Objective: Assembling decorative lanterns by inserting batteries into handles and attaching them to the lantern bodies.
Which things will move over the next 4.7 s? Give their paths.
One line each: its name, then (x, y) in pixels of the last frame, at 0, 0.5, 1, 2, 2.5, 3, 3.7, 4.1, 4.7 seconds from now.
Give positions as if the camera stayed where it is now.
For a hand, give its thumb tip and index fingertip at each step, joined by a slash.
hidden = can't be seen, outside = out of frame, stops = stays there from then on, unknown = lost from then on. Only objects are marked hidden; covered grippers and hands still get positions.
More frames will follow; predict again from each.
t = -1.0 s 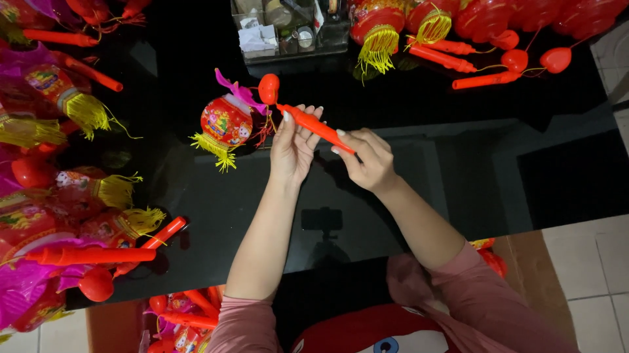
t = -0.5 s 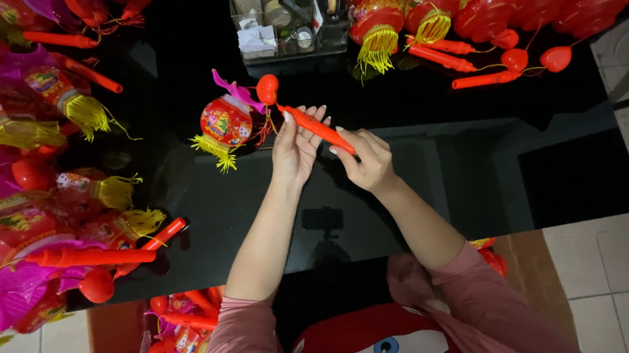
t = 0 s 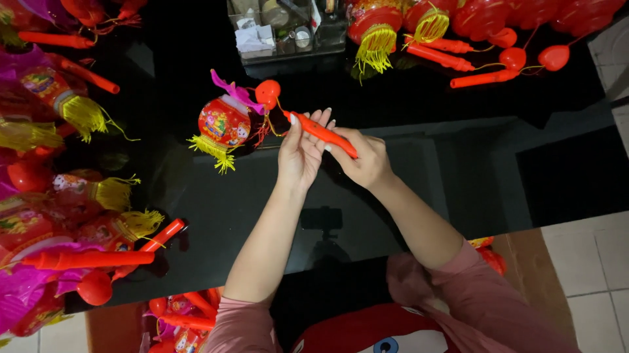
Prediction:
red lantern with magenta top and yellow tassel: (225, 123) (223, 123) (225, 127) (214, 137) (221, 136) (246, 122) (224, 126) (221, 127) (220, 129)
red tube lantern handle: (325, 135) (320, 133) (322, 137) (310, 151) (313, 166) (345, 126) (336, 136) (330, 136) (338, 125)
blue and white battery: hidden hidden hidden (286, 124) (300, 131) (325, 155) (313, 131) (319, 129) (329, 115)
blue and white battery: hidden hidden hidden hidden hidden (317, 167) (321, 142) (316, 137) (322, 131)
left hand: (295, 118)/(309, 114) (296, 118)/(311, 119) (289, 115)/(305, 116) (275, 113)/(291, 112) (292, 115)/(308, 114) (329, 128)/(348, 140) (298, 117)/(317, 115) (301, 118)/(320, 114) (288, 111)/(302, 106)
right hand: (328, 144)/(333, 131) (329, 143)/(328, 140) (326, 149)/(334, 142) (318, 163)/(318, 153) (312, 177)/(311, 160) (356, 103)/(347, 104) (316, 151)/(326, 132) (315, 140)/(324, 118) (334, 128)/(340, 120)

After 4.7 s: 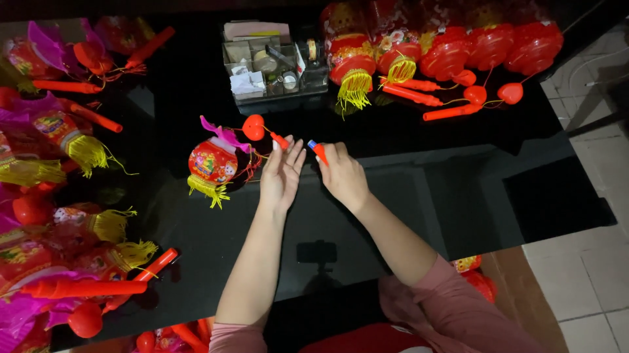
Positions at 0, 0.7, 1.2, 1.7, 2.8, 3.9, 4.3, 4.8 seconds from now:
red lantern with magenta top and yellow tassel: (213, 162) (216, 161) (211, 164) (211, 165) (207, 168) (207, 169) (208, 170) (221, 172)
red tube lantern handle: (322, 155) (336, 165) (310, 170) (321, 166) (309, 162) (313, 162) (311, 166) (317, 162)
blue and white battery: (313, 146) (320, 150) (325, 153) stops
left hand: (276, 144)/(289, 139) (292, 150)/(298, 144) (286, 150)/(292, 142) (291, 153)/(294, 145) (284, 151)/(286, 140) (293, 153)/(294, 144) (293, 153)/(295, 145) (308, 159)/(313, 149)
right hand: (319, 158)/(324, 151) (327, 170)/(331, 155) (310, 178)/(310, 178) (329, 167)/(326, 164) (319, 171)/(323, 170) (314, 170)/(317, 156) (305, 180)/(311, 159) (326, 165)/(318, 157)

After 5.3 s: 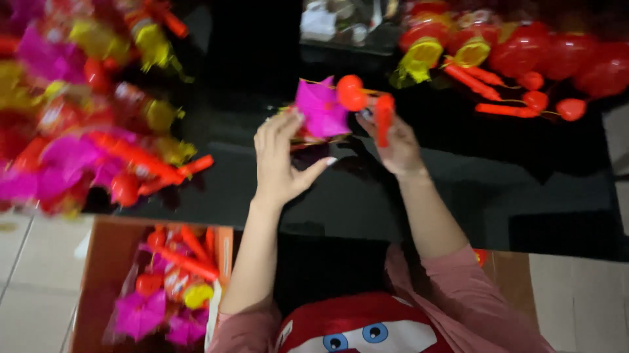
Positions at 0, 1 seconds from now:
red lantern with magenta top and yellow tassel: (314, 118) (166, 291)
red tube lantern handle: (383, 122) (194, 251)
left hand: (332, 161)/(303, 117) (176, 296)/(132, 298)
right hand: (389, 129)/(378, 110) (192, 255)/(189, 248)

